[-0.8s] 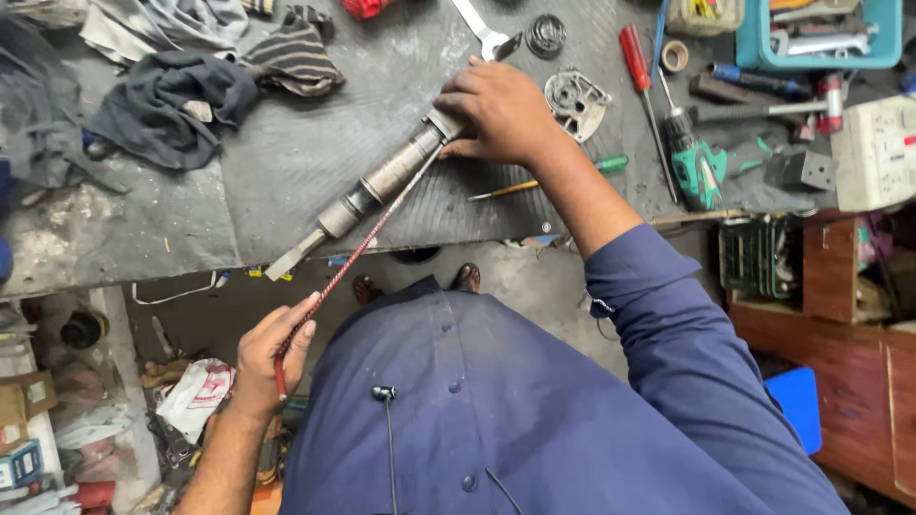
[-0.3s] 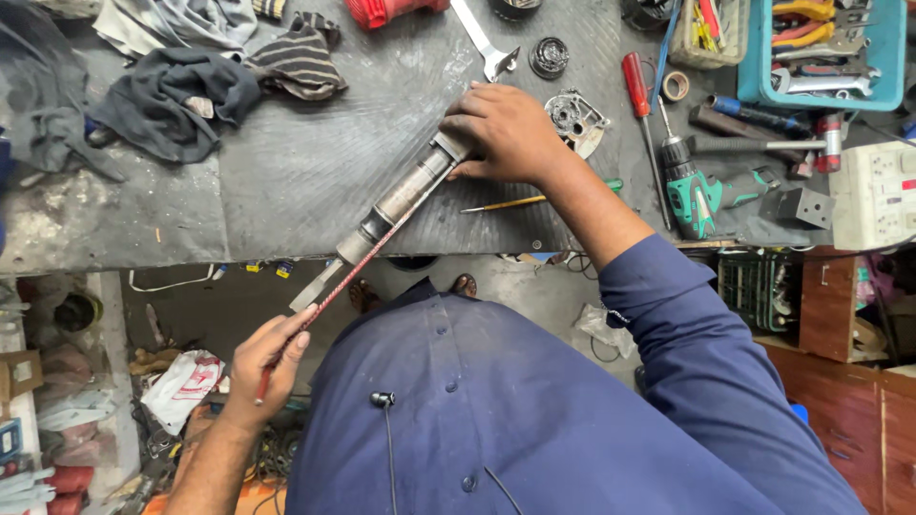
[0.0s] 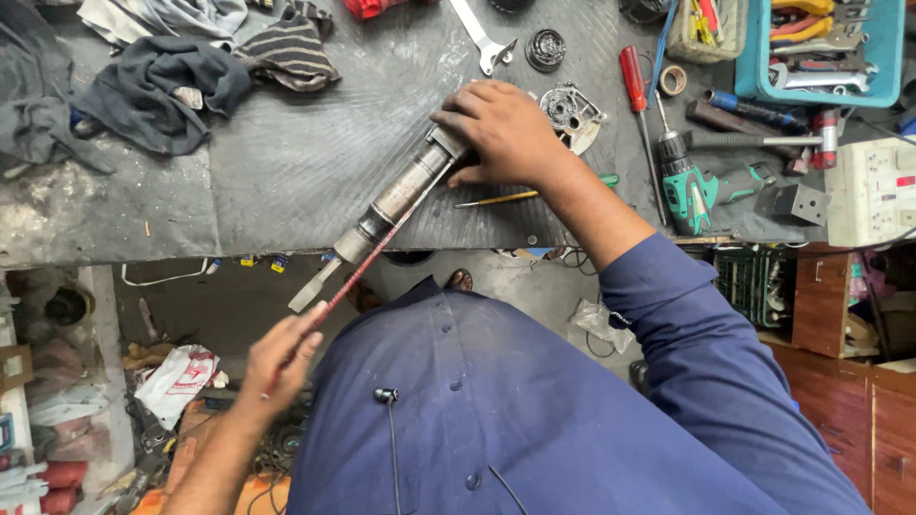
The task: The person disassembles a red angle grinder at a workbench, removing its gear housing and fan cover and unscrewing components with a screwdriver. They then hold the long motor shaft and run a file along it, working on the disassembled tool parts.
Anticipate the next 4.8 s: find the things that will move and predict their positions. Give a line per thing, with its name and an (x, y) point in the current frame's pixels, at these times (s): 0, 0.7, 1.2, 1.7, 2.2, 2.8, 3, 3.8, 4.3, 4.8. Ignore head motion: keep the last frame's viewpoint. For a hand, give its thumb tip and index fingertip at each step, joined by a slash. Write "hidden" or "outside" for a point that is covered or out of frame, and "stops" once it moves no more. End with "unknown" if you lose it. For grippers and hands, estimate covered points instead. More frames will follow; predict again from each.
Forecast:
red T-handle socket wrench: (366, 262) (371, 257) (370, 253) (385, 254) (374, 255) (372, 249) (384, 254) (376, 254) (385, 239) (383, 245)
left hand: (318, 335)/(318, 304) (284, 354)/(279, 334) (284, 349)/(300, 326) (278, 346)/(319, 343) (278, 323)/(303, 344) (299, 340)/(292, 324) (299, 324)/(320, 342) (291, 318)/(318, 341) (307, 331)/(330, 343) (288, 347)/(293, 334)
right hand: (457, 183)/(438, 116) (455, 192)/(444, 123) (465, 170)/(453, 124) (463, 148)/(452, 124) (452, 181)/(443, 121) (458, 171)/(435, 129) (456, 169)/(436, 128) (432, 201)/(435, 137) (411, 228)/(431, 202) (339, 296)/(325, 293)

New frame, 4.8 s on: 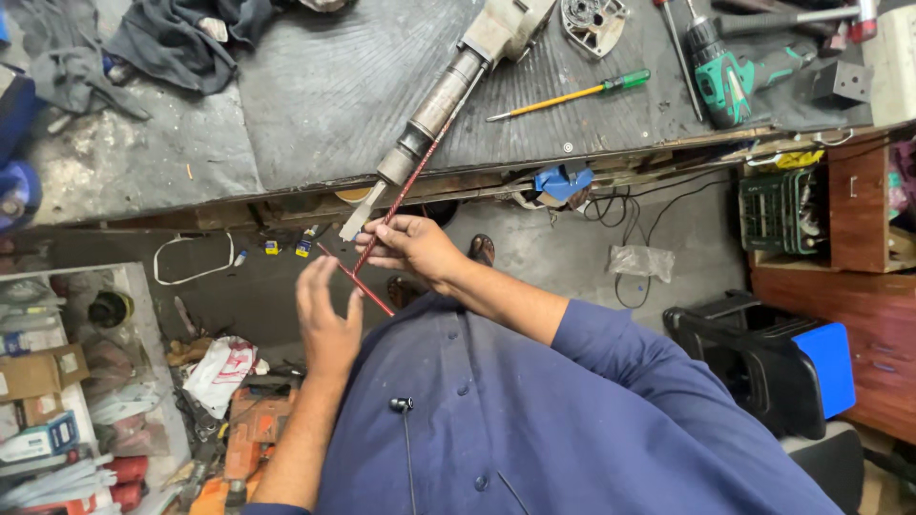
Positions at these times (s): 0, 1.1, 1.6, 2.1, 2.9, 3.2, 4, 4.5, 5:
left hand: (340, 277)/(341, 268) (343, 290)/(334, 277) (336, 270)/(344, 270) (337, 256)/(369, 268) (339, 286)/(315, 260) (339, 284)/(326, 261) (352, 277)/(334, 261) (327, 263)/(346, 287) (336, 279)/(339, 277)
right hand: (381, 226)/(366, 228) (378, 221)/(370, 214) (379, 216)/(372, 211) (387, 209)/(376, 208) (385, 205)/(375, 204) (386, 207)/(377, 206) (463, 77)/(476, 8) (453, 143)/(444, 106) (405, 193)/(393, 188)

